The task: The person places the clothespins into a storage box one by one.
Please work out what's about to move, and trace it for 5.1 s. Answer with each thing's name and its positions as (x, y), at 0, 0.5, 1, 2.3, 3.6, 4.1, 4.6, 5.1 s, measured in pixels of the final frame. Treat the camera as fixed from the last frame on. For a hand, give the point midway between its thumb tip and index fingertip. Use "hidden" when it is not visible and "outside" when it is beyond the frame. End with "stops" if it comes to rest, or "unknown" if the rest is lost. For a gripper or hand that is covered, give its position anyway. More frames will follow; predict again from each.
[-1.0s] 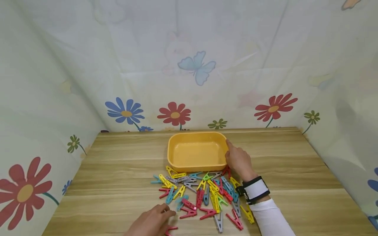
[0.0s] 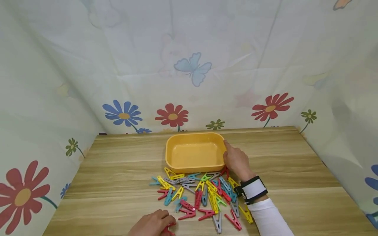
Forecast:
red clothespin: (168, 231) (179, 159) (191, 146) (193, 158) stops
red clothespin: (187, 206) (187, 206) (187, 206) hidden (194, 214) (195, 178) (202, 144) (217, 159)
left hand: (180, 227) (186, 160) (195, 147) (192, 212) (192, 216) (192, 180) (202, 146) (209, 148)

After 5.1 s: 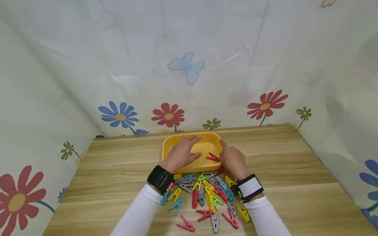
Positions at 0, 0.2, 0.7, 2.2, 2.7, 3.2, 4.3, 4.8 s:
red clothespin: (186, 225) (186, 225) (186, 225) (184, 196) (183, 152) (184, 138) (185, 150) (185, 150)
left hand: (204, 146) (202, 150) (199, 190) (190, 196) (187, 154) (188, 139) (178, 181) (172, 201)

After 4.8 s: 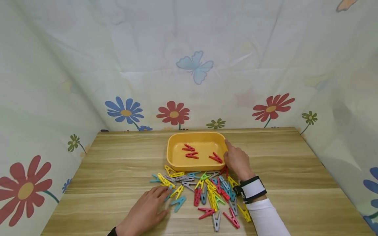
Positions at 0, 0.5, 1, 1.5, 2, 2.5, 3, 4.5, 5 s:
blue clothespin: (168, 199) (168, 204) (169, 206) (168, 194) (179, 162) (199, 144) (205, 149) stops
left hand: (174, 198) (173, 202) (173, 204) (171, 192) (183, 164) (201, 146) (209, 145) (187, 204) (184, 208)

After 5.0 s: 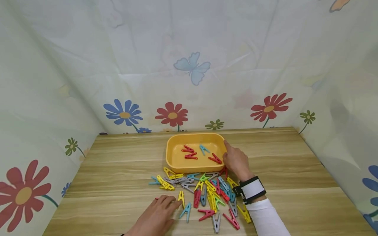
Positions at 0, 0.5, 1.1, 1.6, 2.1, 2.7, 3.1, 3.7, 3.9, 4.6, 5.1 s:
red clothespin: hidden hidden hidden (172, 189) (187, 158) (195, 144) (196, 146) (199, 156) stops
left hand: (183, 209) (175, 206) (169, 204) (175, 188) (191, 159) (199, 145) (201, 144) (194, 147) (187, 156) (167, 183) (165, 186)

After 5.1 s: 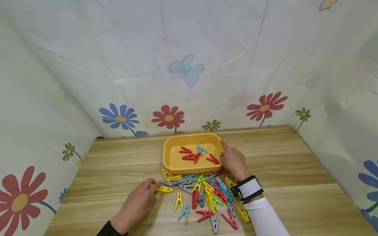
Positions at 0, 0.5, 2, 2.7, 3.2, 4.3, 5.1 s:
yellow clothespin: (159, 189) (156, 193) (183, 146) (195, 151) stops
left hand: (163, 189) (160, 192) (188, 146) (198, 141) (197, 147) (176, 181) (172, 190)

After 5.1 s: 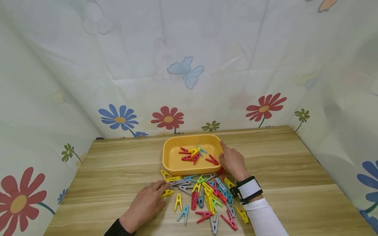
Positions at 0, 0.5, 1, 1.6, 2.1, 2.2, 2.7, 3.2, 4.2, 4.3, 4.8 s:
yellow clothespin: (168, 193) (166, 196) (168, 190) (161, 169) (174, 151) (176, 150) (182, 148) (181, 150) (179, 155) stops
left hand: (172, 191) (170, 194) (169, 189) (166, 168) (179, 152) (181, 150) (186, 148) (188, 149) (184, 171) (183, 176) (181, 192)

